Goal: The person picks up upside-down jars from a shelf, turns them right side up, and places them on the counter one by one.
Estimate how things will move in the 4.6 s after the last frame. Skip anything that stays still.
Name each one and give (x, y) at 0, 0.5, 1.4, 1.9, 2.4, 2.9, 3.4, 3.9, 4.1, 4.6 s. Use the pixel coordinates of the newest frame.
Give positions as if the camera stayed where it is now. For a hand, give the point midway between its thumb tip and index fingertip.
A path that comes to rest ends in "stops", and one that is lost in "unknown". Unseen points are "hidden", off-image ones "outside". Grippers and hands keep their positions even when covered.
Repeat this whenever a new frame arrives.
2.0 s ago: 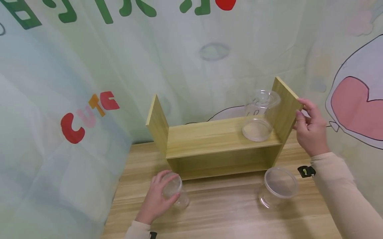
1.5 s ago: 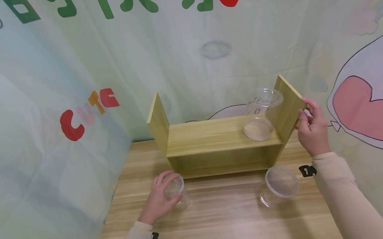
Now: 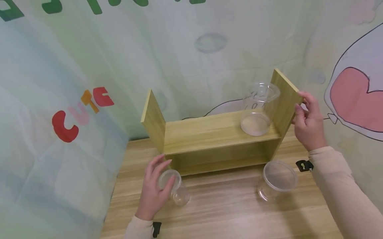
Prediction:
left hand: (166, 167) (186, 149) (216, 124) (230, 117) (240, 108) (253, 104) (256, 102) (254, 105) (252, 106) unknown

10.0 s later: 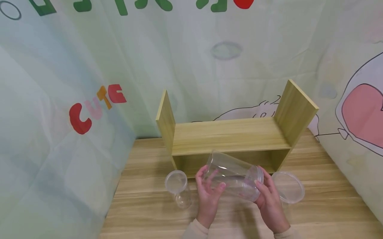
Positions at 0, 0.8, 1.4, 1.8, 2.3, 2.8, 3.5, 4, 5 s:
tall clear plastic jar with lid: (233, 177) (236, 178) (231, 179) (230, 182) (233, 185) (235, 188) (232, 190) stops
left hand: (208, 174) (201, 174) (173, 152) (159, 137) (156, 126) stops
right hand: (249, 173) (252, 174) (246, 176) (240, 177) (234, 179) (229, 180) (221, 184) (218, 185) (216, 186)

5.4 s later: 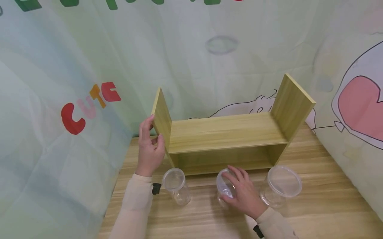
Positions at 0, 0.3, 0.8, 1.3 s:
right hand: (214, 183) (214, 182) (233, 163) unknown

